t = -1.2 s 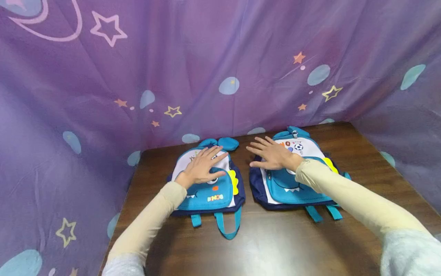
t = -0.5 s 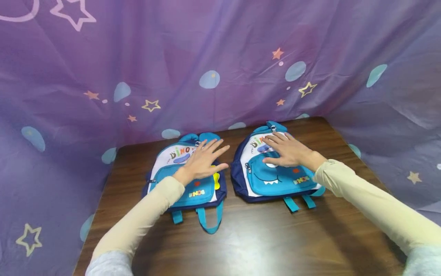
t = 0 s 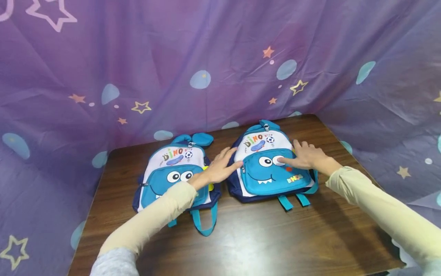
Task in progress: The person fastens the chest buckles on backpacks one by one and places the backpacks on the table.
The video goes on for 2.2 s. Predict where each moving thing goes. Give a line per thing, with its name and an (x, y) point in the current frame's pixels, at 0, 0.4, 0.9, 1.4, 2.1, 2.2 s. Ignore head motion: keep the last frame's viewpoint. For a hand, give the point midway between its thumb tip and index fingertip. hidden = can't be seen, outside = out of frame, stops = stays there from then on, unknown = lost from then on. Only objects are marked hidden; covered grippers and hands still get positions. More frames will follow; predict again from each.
left hand: (244, 155) (241, 160) (244, 169) (247, 144) (253, 123) (252, 120)
right hand: (290, 150) (297, 159) (297, 161) (294, 159) (251, 126) (247, 125)

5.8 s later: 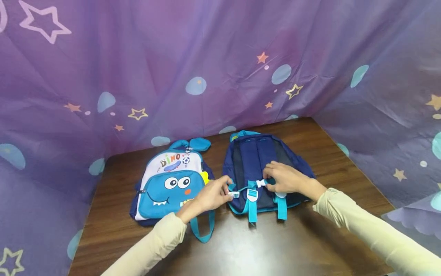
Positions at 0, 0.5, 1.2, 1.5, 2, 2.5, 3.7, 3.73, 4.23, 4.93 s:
left hand: (240, 189) (242, 179) (245, 191) (248, 194) (247, 174) (255, 164) (272, 165) (272, 165) (281, 165) (155, 176)
right hand: (271, 181) (272, 180) (281, 168) (282, 168) (287, 157) (289, 158) (282, 162) (282, 163) (281, 168) (233, 184)

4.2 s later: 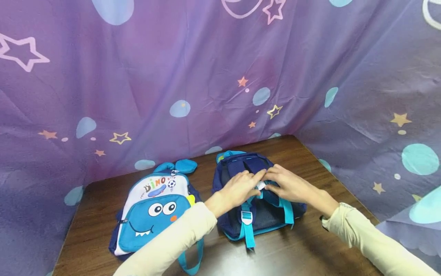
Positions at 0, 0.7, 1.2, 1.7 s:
left hand: (267, 181) (138, 200) (129, 212) unknown
right hand: (267, 184) (220, 203) (199, 194) unknown

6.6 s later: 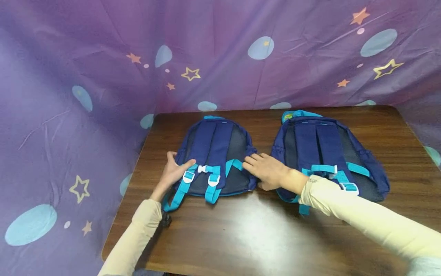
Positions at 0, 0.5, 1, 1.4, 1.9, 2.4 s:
left hand: (192, 157) (173, 154) (183, 151) (195, 158) (211, 158) (213, 161)
right hand: (255, 174) (215, 169) (214, 165) (216, 163) (223, 158) (221, 161)

